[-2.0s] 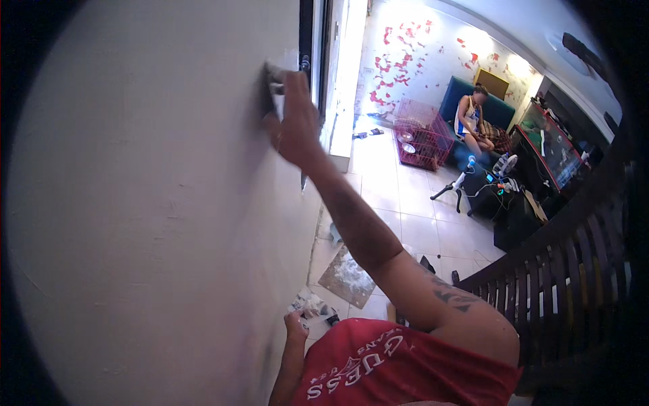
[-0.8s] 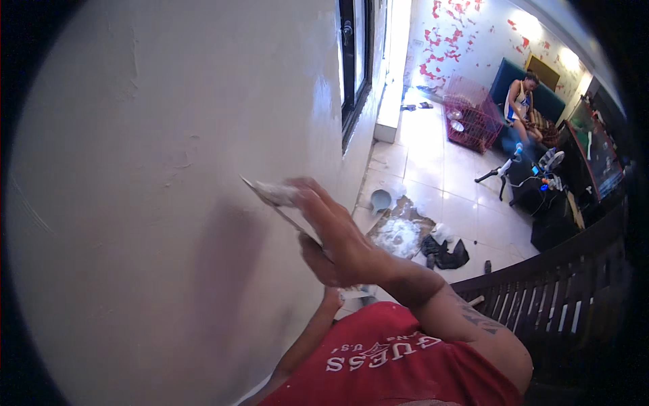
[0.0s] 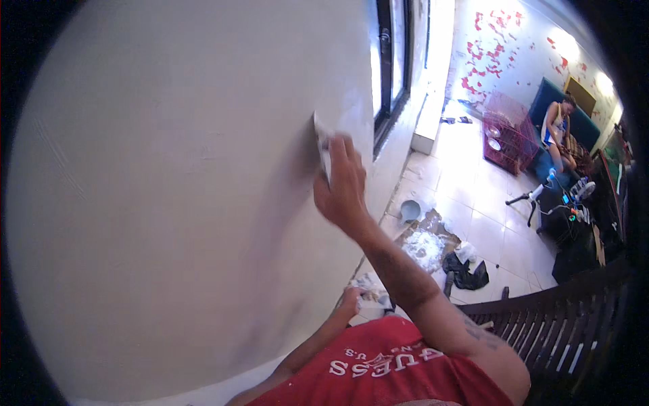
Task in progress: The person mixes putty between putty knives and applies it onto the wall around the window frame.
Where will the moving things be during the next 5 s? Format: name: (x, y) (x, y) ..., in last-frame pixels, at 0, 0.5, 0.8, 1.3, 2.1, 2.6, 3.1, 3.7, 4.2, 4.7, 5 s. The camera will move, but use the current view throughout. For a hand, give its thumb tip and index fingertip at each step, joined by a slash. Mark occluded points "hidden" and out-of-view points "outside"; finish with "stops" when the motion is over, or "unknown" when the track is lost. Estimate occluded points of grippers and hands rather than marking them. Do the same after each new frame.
wide dark steel putty knife: (322, 144) (479, 246) (472, 240) (443, 253) (466, 261) (452, 280) (454, 275) (460, 262) (488, 233) (493, 247) (493, 243)
wide putty knife loaded with white putty: (369, 291) (392, 268) (430, 241) (420, 250) (422, 267) (405, 279) (403, 282) (430, 269) (454, 258) (457, 252) (458, 252)
left hand: (365, 295)/(368, 291) (383, 272)/(391, 268) (422, 241)/(424, 234) (413, 250)/(410, 244) (415, 264)/(413, 258) (397, 276)/(399, 268) (395, 281)/(399, 273) (424, 267)/(425, 259) (449, 256)/(448, 250) (451, 253)/(451, 246) (452, 252)/(453, 244)
right hand: (331, 172)/(334, 144) (475, 272)/(476, 258) (473, 257)/(475, 238) (459, 261)/(446, 252) (473, 273)/(470, 250) (455, 286)/(461, 267) (454, 284)/(459, 266) (464, 273)/(465, 254) (494, 244)/(490, 226) (497, 258)/(494, 242) (497, 255)/(495, 238)

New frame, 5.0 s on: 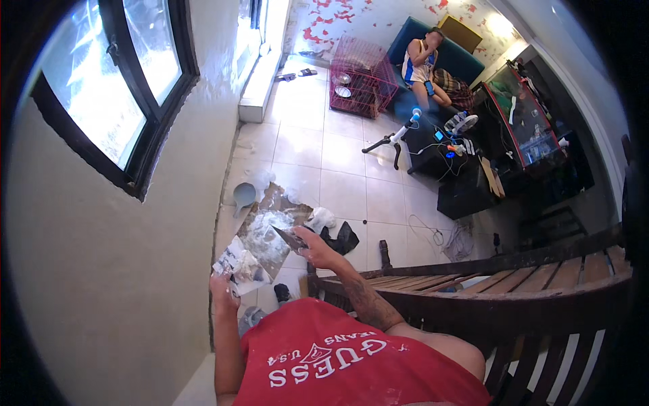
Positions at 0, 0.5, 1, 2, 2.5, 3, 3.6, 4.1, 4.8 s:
wide dark steel putty knife: (290, 239) (286, 251) (294, 241) (252, 277) (253, 281) (262, 255) (248, 262) (259, 268) (258, 279)
wide putty knife loaded with white putty: (239, 267) (235, 271) (243, 254) (231, 297) (228, 301) (238, 280) (235, 277) (244, 273) (240, 282)
left hand: (230, 271)/(230, 259) (225, 276)/(225, 264) (231, 254)/(229, 245) (216, 300)/(216, 289) (214, 300)/(215, 292) (226, 277)/(231, 274) (229, 268)/(233, 267) (240, 267)/(241, 264) (234, 275)/(238, 274)
right hand: (300, 252)/(293, 230) (299, 261)/(288, 241) (301, 250)/(292, 231) (282, 287)/(260, 279) (280, 291)/(259, 284) (291, 252)/(262, 246) (274, 260)/(252, 255) (270, 265)/(255, 266) (258, 277)/(249, 278)

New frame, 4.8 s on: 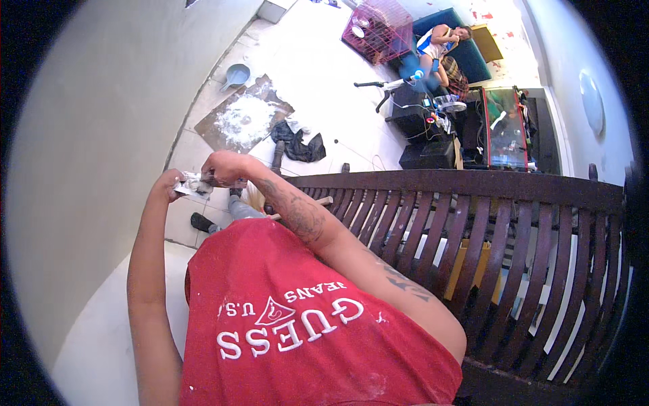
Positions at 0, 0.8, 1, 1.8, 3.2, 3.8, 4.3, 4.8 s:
wide dark steel putty knife: (218, 181) (225, 167) (227, 164) (223, 170) (178, 166) (201, 159) (188, 164) (177, 169)
wide putty knife loaded with white putty: (191, 185) (188, 174) (194, 169) (196, 172) (161, 171) (176, 171) (173, 176) (162, 178)
left hand: (186, 175)/(191, 175) (187, 171)/(190, 165) (189, 161)/(192, 159) (185, 163)/(188, 163) (166, 169)/(159, 166) (167, 174)/(167, 162) (171, 190)/(166, 173) (154, 183)/(159, 170)
right hand: (220, 179)/(207, 179) (223, 179)/(211, 175) (226, 167)/(209, 161) (225, 170)/(207, 167) (191, 149)/(183, 147) (213, 182)/(197, 178) (204, 187)/(192, 189) (190, 199)/(182, 198)

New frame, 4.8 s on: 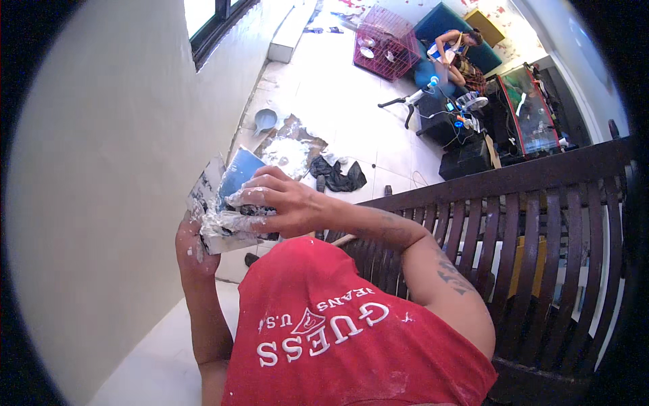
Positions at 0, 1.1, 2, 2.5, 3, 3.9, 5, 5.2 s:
wide dark steel putty knife: (241, 188) (249, 190) (237, 201) (244, 184) (259, 162) (274, 152) (225, 187) (266, 188)
wide putty knife loaded with white putty: (215, 208) (209, 208) (208, 213) (205, 201) (184, 208) (193, 176) (189, 169) (182, 186)
left hand: (204, 216)/(210, 198) (200, 213)/(206, 196) (211, 216)/(206, 196) (190, 204)/(195, 191) (168, 214)/(169, 200) (188, 188)/(184, 181) (182, 173)/(178, 170) (184, 199)/(176, 189)
right hand: (264, 229)/(255, 227) (264, 234)/(242, 225) (251, 232)/(229, 218) (253, 207)/(232, 180) (268, 196)/(265, 191) (285, 166)/(280, 139) (257, 200)/(232, 190) (286, 188)/(269, 167)

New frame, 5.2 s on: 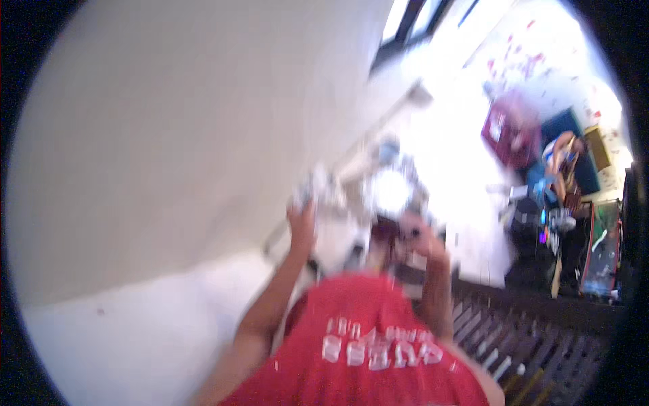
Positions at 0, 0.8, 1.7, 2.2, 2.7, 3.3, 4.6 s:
wide dark steel putty knife: (388, 239) (458, 59) outside outside outside outside outside
wide putty knife loaded with white putty: (319, 195) (312, 230) (309, 232) (318, 231) (314, 227) (315, 231) (321, 233)
left hand: (317, 206)/(314, 194) (309, 243)/(310, 237) (301, 239)/(302, 234) (307, 231)/(309, 230) (307, 229)/(310, 228) (308, 235)/(309, 233) (313, 245)/(314, 239)
right hand: (403, 247)/(399, 224) (459, 79)/(461, 63) (437, 1)/outside outside (462, 2)/outside (454, 10)/outside (433, 15)/outside

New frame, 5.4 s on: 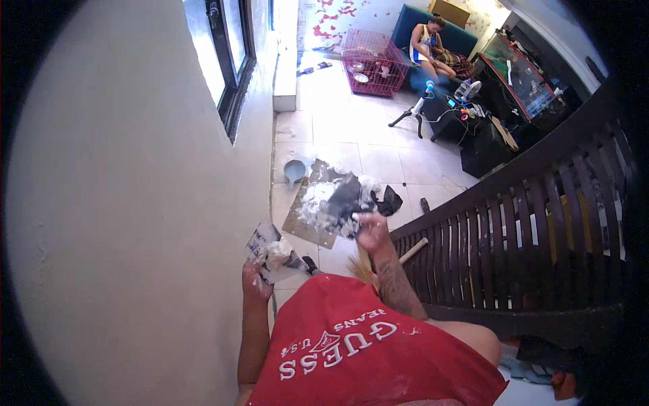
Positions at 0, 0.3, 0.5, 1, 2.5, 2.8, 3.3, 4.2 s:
wide dark steel putty knife: (343, 206) (340, 197) (332, 187) (336, 197) (352, 192) (337, 151) (304, 9) outside
wide putty knife loaded with white putty: (274, 254) (272, 245) (270, 249) (270, 217) (296, 260) (288, 263) (287, 264) (285, 267)
left hand: (263, 257)/(267, 247) (256, 249)/(266, 238) (256, 251)/(264, 241) (263, 223)/(263, 222) (280, 262)/(283, 255) (278, 268)/(281, 261) stops
right hand: (360, 217)/(353, 192) (350, 212)/(345, 190) (344, 200)/(338, 184) (349, 207)/(333, 199) (364, 202)/(352, 181) (347, 158)/(337, 146) (307, 12)/(300, 3) outside

